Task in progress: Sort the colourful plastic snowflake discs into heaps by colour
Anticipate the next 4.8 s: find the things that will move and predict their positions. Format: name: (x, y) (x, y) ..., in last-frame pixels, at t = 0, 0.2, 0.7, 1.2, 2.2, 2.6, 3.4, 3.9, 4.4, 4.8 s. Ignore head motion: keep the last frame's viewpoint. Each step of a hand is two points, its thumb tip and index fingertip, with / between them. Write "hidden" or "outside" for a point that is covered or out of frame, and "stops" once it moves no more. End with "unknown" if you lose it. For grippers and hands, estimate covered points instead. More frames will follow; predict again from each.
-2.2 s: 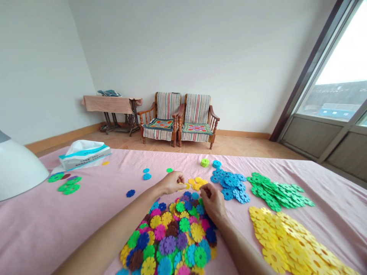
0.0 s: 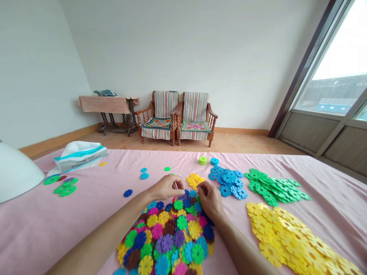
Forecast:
green snowflake disc: (178, 205) (178, 205) (168, 200) (154, 191) stops
yellow snowflake disc: hidden hidden (178, 206) (178, 206) (178, 206) (177, 208) (177, 208) (186, 182) hidden hidden
left hand: (184, 194)/(183, 192) (176, 212)/(178, 203) (170, 208)/(172, 205) (169, 217)/(172, 212) (174, 203)/(177, 205) (174, 210)/(178, 211) (173, 210)/(176, 210) (187, 185)/(185, 186) (188, 194)/(187, 194) (175, 229)/(186, 218)

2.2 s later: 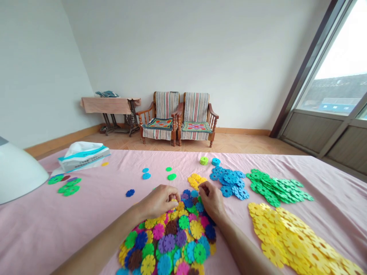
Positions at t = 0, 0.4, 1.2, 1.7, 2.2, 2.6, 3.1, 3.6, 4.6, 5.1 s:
yellow snowflake disc: (180, 205) (179, 208) (178, 208) (187, 182) hidden hidden hidden hidden hidden hidden
yellow snowflake disc: hidden hidden hidden hidden hidden hidden hidden hidden (186, 194) (195, 182)
left hand: (175, 203)/(179, 205) (176, 210)/(180, 210) (175, 210)/(178, 210) (189, 185)/(186, 186) (189, 193)/(189, 194) (177, 228)/(188, 218) (184, 233)/(190, 219) (185, 226)/(189, 220) (188, 195)/(184, 196) (192, 187)/(194, 188)

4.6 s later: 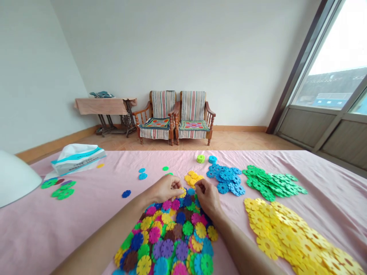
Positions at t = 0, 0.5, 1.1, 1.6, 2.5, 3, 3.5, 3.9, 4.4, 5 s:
yellow snowflake disc: (182, 192) (191, 181) hidden hidden hidden hidden hidden hidden hidden hidden
yellow snowflake disc: (213, 233) (213, 233) (214, 236) (202, 210) hidden hidden hidden hidden hidden hidden
yellow snowflake disc: hidden hidden hidden hidden hidden hidden hidden (177, 203) (178, 200) (188, 180)
left hand: (184, 193)/(180, 194) (188, 185)/(190, 186) (218, 251)/(217, 240) (202, 204)/(201, 212) (207, 232)/(209, 218) (178, 223)/(183, 222) (173, 211)/(172, 216) (176, 212)/(178, 206) (176, 202)/(174, 209) (181, 183)/(185, 181)
right hand: (199, 186)/(196, 189) (198, 186)/(196, 188) (203, 178)/(202, 181) (201, 179)/(201, 182) (200, 181)/(199, 184) (200, 182)/(198, 185) (199, 184)/(197, 187) stops

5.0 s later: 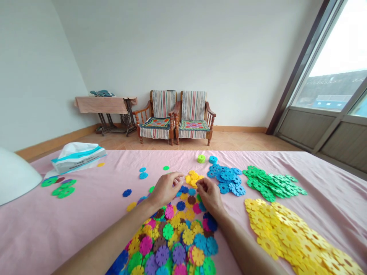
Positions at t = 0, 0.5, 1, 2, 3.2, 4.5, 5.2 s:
yellow snowflake disc: hidden hidden hidden hidden (189, 206) (190, 203) (188, 181)
left hand: (182, 183)/(186, 180) (178, 194)/(180, 190) (178, 195)/(180, 193) (178, 197)/(181, 196) (181, 198)/(186, 200) (187, 206)/(189, 202) (184, 193)/(186, 195)

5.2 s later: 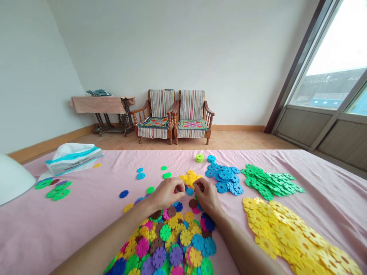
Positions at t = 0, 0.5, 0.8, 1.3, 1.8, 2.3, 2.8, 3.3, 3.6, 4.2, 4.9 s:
yellow snowflake disc: (189, 217) (190, 217) (189, 219) (184, 179) (182, 185) hidden hidden hidden hidden hidden hidden
yellow snowflake disc: hidden hidden hidden hidden (176, 219) (176, 219) (175, 218) (178, 209) (178, 205) (177, 193) (176, 193)
left hand: (182, 194)/(184, 195) (191, 223)/(190, 215) (188, 215)/(189, 213) (182, 181)/(182, 180) (170, 222)/(176, 217) (175, 229)/(175, 214) (171, 221)/(175, 217) (175, 208)/(177, 212) (175, 204)/(177, 208) (173, 191)/(177, 192) (177, 196)/(180, 196)

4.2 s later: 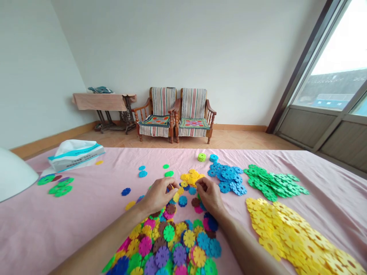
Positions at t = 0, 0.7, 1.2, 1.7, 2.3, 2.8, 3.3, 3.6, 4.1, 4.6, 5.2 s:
yellow snowflake disc: hidden hidden hidden (186, 189) (186, 189) (186, 189) (186, 189) (186, 189) (183, 194) (186, 198) (189, 186)
yellow snowflake disc: hidden hidden hidden hidden (172, 197) (172, 197) (172, 197) (172, 197) (174, 198) (169, 205) hidden
left hand: (175, 190)/(179, 191) (180, 195)/(182, 195) (179, 196)/(185, 184) (174, 191)/(182, 186) (163, 186)/(172, 184) (162, 189)/(171, 187) (158, 188)/(166, 189) (157, 195)/(164, 200) (179, 201)/(182, 199) (173, 202)/(174, 200) (172, 185)/(173, 186)
right hand: (200, 185)/(197, 187) (200, 185)/(197, 188) (196, 187)/(190, 186) (197, 185)/(191, 186) (194, 186)/(190, 189) (194, 187)/(189, 189) (194, 187)/(189, 189) (195, 187)/(189, 187) (188, 194)/(182, 192) (190, 200)/(186, 198) (189, 189)/(192, 192)

